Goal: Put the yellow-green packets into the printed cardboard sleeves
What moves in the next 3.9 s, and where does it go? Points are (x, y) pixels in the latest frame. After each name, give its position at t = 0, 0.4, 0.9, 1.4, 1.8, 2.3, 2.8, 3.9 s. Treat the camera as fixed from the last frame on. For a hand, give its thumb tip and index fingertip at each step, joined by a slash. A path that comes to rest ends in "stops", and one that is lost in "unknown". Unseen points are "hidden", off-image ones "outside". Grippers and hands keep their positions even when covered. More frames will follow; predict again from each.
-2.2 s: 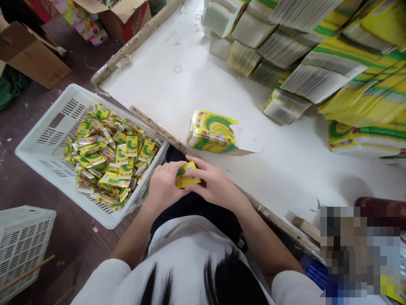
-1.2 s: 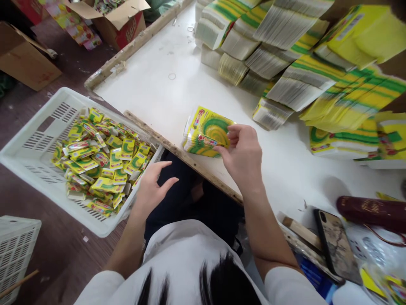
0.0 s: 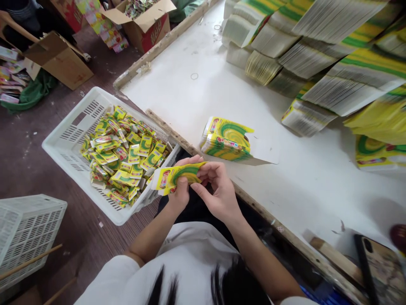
yellow-green printed cardboard sleeve: (180, 177) (167, 171) (179, 169) (196, 175) (200, 181) (194, 178) (156, 152) (156, 157)
yellow-green printed cardboard sleeve: hidden hidden hidden hidden hidden (231, 132) (231, 132) (185, 178)
left hand: (180, 178)/(191, 160) (174, 167)/(173, 164) (172, 161)/(175, 167) (202, 191)/(196, 161) (202, 194)/(201, 177) (193, 186)/(191, 167) (169, 167)/(149, 145) (182, 182)/(191, 160)
right hand: (193, 182)/(202, 172) (178, 196)/(183, 174) (197, 181)/(192, 184) (202, 185)/(212, 162) (194, 192)/(196, 156) (202, 188)/(192, 177) (228, 158)/(240, 136) (197, 188)/(206, 173)

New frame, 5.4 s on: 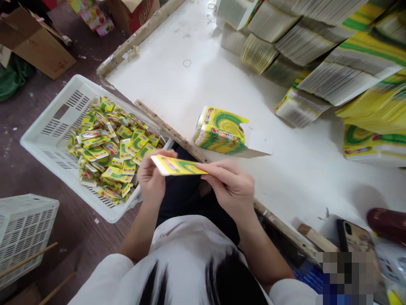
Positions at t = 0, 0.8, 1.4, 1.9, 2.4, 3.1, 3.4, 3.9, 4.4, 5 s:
yellow-green printed cardboard sleeve: (180, 167) (202, 176) (190, 172) (189, 172) hidden hidden hidden hidden hidden hidden
yellow-green printed cardboard sleeve: hidden hidden (225, 123) (225, 123) (224, 122) (179, 173) (180, 170) (173, 173) (175, 165) (191, 169)
left hand: (158, 168)/(160, 155) (197, 186)/(199, 165) (189, 179)/(186, 162) (189, 178)/(182, 159) (174, 168)/(165, 151) unknown
right hand: (204, 172)/(194, 168) (200, 173)/(188, 148) (199, 177)/(189, 163) (196, 179)/(192, 162) (233, 141)/(237, 125) (190, 182)/(199, 167) (195, 178)/(195, 162) (189, 189)/(192, 151) (180, 181)/(179, 164) (191, 182)/(180, 179)

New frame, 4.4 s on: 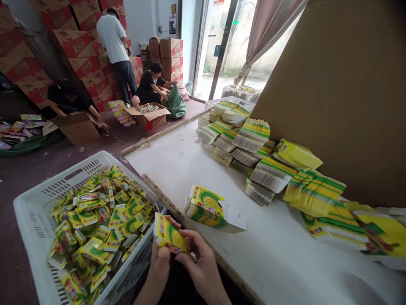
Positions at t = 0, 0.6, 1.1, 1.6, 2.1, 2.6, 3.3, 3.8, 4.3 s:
yellow-green printed cardboard sleeve: (171, 235) (186, 241) (193, 255) (182, 241) (184, 244) (144, 220) (144, 220) hidden hidden
yellow-green printed cardboard sleeve: hidden hidden hidden (208, 200) (208, 200) (208, 198) (211, 196) (173, 252) (162, 236)
left hand: (168, 237)/(170, 225) (186, 277)/(181, 228) (186, 270)/(190, 241) (181, 257)/(180, 234) (186, 256)/(185, 233) (153, 228)/(143, 208) (177, 243)/(176, 229) (180, 245)/(182, 230) (162, 224)/(169, 228)
right hand: (175, 256)/(176, 234) (186, 255)/(176, 249) (191, 245)/(181, 222) (189, 247)/(178, 237) (190, 253)/(180, 243) (221, 212)/(221, 200) (222, 213)/(223, 202) (185, 246)/(193, 238) (171, 273)/(177, 240)

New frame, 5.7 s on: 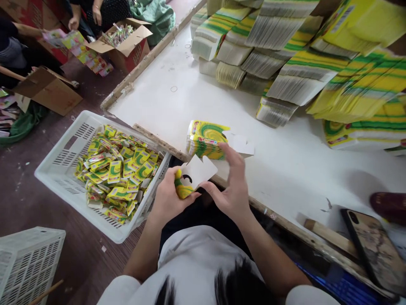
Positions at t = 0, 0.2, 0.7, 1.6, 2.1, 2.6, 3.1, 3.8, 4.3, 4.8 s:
yellow-green printed cardboard sleeve: (192, 177) (200, 180) (190, 178) (136, 160) hidden hidden hidden hidden hidden hidden
yellow-green printed cardboard sleeve: hidden (209, 132) (209, 132) (209, 133) (175, 172) (162, 177) (168, 180) (176, 178) (190, 176) (200, 184)
left hand: (197, 191)/(184, 168) (200, 192)/(191, 168) (191, 185)/(181, 166) (152, 172)/(124, 158) (178, 172)/(192, 167) (158, 170)/(169, 168) (158, 183)/(170, 162) (171, 175)/(171, 174) (195, 198)/(185, 166) (197, 196)/(195, 175)
right hand: (197, 182)/(208, 151) (193, 176)/(185, 159) (198, 179)/(184, 171) (221, 146)/(223, 131) (196, 184)/(195, 169) (174, 201)/(181, 165) (178, 194)/(185, 158) (186, 189)/(180, 181) (190, 193)/(177, 187) (195, 182)/(183, 161)

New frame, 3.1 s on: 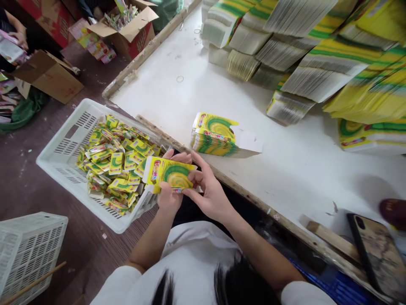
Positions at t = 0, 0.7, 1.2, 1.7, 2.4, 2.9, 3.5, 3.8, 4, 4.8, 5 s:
yellow-green printed cardboard sleeve: (171, 175) (180, 173) (195, 172) (204, 180) (189, 176) (135, 157) hidden hidden hidden hidden hidden
yellow-green printed cardboard sleeve: hidden hidden hidden (216, 126) (216, 126) (216, 126) (195, 153) (187, 170) (182, 164) (172, 176) (176, 170)
left hand: (161, 177)/(173, 156) (175, 170)/(174, 169) (198, 194)/(189, 161) (200, 192)/(200, 170) (195, 186)/(187, 166) (153, 166)/(128, 151) (194, 161)/(203, 155) (189, 173)/(192, 149) (174, 166)/(179, 148) (178, 180)/(173, 167) (175, 166)/(172, 168)
right hand: (181, 189)/(190, 152) (189, 185)/(183, 176) (194, 189)/(181, 182) (200, 179)/(187, 155) (199, 185)/(189, 178) (226, 142)/(237, 120) (210, 166)/(211, 147) (197, 174)/(210, 164) (197, 177)/(205, 160) (182, 192)/(181, 179) (185, 182)/(182, 180)

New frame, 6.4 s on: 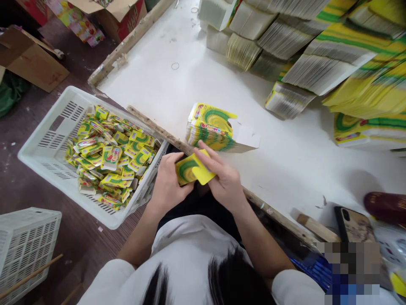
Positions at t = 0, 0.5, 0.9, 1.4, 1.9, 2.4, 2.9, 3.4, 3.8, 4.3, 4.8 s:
yellow-green printed cardboard sleeve: (193, 168) (191, 171) (123, 149) hidden hidden hidden hidden hidden hidden hidden hidden
yellow-green printed cardboard sleeve: (213, 118) (213, 118) (213, 118) (197, 143) (164, 173) (160, 172) (176, 170) (195, 170) (200, 171) (188, 173) (184, 168)
left hand: (192, 179)/(185, 155) (193, 184)/(188, 162) (143, 165)/(109, 146) (193, 180)/(194, 155) (167, 175)/(175, 154) (159, 171)/(169, 160) (170, 166)/(168, 162) (199, 186)/(186, 157) (200, 186)/(193, 166) (185, 182)/(184, 162) (184, 178)/(180, 159)
right hand: (201, 171)/(190, 150) (197, 183)/(189, 175) (221, 142)/(230, 117) (209, 163)/(217, 146) (182, 193)/(187, 155) (175, 201)/(182, 153) (197, 177)/(183, 169) (202, 183)/(228, 140) (197, 167)/(182, 149) (196, 178)/(188, 159) (192, 173)/(186, 159)

